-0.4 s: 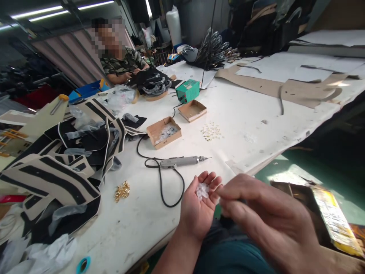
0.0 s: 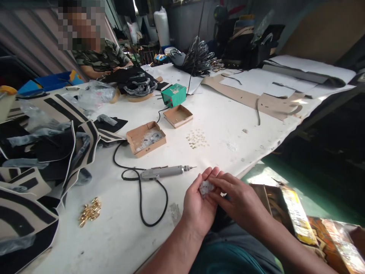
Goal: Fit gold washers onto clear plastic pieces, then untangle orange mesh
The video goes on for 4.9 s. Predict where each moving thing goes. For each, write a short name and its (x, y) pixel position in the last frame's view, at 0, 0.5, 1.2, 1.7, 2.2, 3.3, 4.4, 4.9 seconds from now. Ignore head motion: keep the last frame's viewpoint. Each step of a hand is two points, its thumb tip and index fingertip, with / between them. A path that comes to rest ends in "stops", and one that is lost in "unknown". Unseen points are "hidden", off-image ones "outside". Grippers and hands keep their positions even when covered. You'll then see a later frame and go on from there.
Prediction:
handful of clear plastic pieces: (206, 187) (198, 179) (199, 183) (199, 183) (199, 183) (198, 182) (201, 183) (201, 183)
left hand: (203, 175)/(210, 170) (196, 168)/(201, 167) (199, 171)/(206, 172) (199, 172)/(206, 172) (199, 172)/(207, 172) (194, 168)/(201, 171) (196, 170)/(208, 171) (196, 170)/(208, 171)
right hand: (214, 192)/(208, 183) (202, 174)/(199, 177) (184, 134)/(186, 137) (184, 137)/(185, 139) (183, 137)/(185, 140) (195, 177)/(199, 180) (186, 138)/(188, 141) (185, 138)/(187, 141)

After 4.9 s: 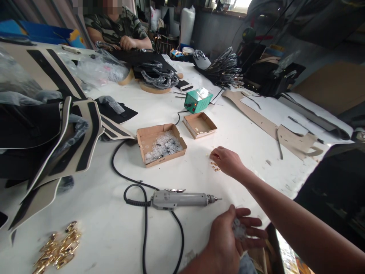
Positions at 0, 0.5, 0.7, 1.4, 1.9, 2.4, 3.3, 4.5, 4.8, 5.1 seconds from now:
right hand: (213, 156)/(213, 160) (213, 156)/(213, 161) (213, 157)/(214, 162) (214, 157)/(213, 161) (217, 157)/(218, 161) (216, 162)/(214, 167) stops

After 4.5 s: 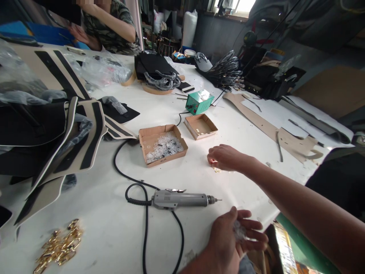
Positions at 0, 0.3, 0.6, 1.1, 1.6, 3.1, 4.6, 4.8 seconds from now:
handful of clear plastic pieces: (239, 231) (239, 231) (239, 231) (239, 231) (240, 231) (238, 230) (244, 236) (243, 237)
small gold washer: hidden hidden hidden hidden hidden (225, 169) (244, 209) (237, 182)
left hand: (230, 208)/(249, 215) (230, 208)/(249, 215) (230, 209)/(249, 216) (232, 208)/(250, 215) (233, 208)/(250, 216) (231, 206)/(248, 212) (246, 211)/(252, 217) (245, 211)/(250, 217)
right hand: (214, 164)/(213, 165) (214, 164)/(213, 165) (214, 164)/(214, 165) (219, 158)/(216, 157) (215, 160)/(214, 163) (229, 170)/(228, 173) (248, 209)/(249, 215) (239, 185)/(238, 189)

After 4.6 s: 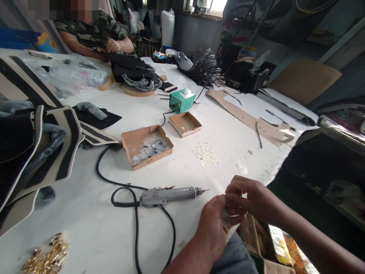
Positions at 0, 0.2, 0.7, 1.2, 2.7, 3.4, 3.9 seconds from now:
small gold washer: (226, 195) (218, 172) (204, 162) hidden hidden hidden hidden
right hand: (228, 194)/(230, 199) (221, 175)/(220, 178) (206, 162)/(205, 165) (207, 161)/(207, 164) (202, 158)/(203, 161) (201, 157)/(204, 161) (205, 160)/(205, 163)

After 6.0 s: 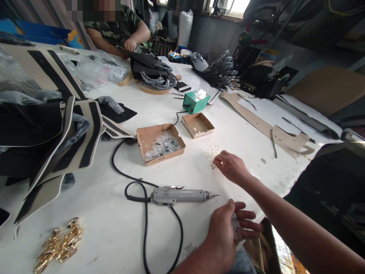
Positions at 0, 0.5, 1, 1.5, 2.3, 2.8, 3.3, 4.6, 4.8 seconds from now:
small gold washer: hidden (213, 161) (233, 187) (231, 208) (238, 203) (239, 204) (243, 206) (213, 167) (214, 167)
left hand: (229, 200)/(244, 206) (229, 200)/(245, 207) (229, 198)/(244, 204) (229, 198)/(242, 206) (238, 200)/(246, 209) (240, 201)/(246, 210) (242, 200)/(246, 211) (237, 202)/(243, 211) (237, 202)/(243, 211)
right hand: (216, 161)/(216, 164) (215, 160)/(216, 165) (236, 188)/(234, 188) (236, 215)/(233, 213) (240, 204)/(245, 209) (239, 206)/(246, 210) (241, 207)/(248, 212) (216, 167)/(217, 171) (216, 167)/(216, 171)

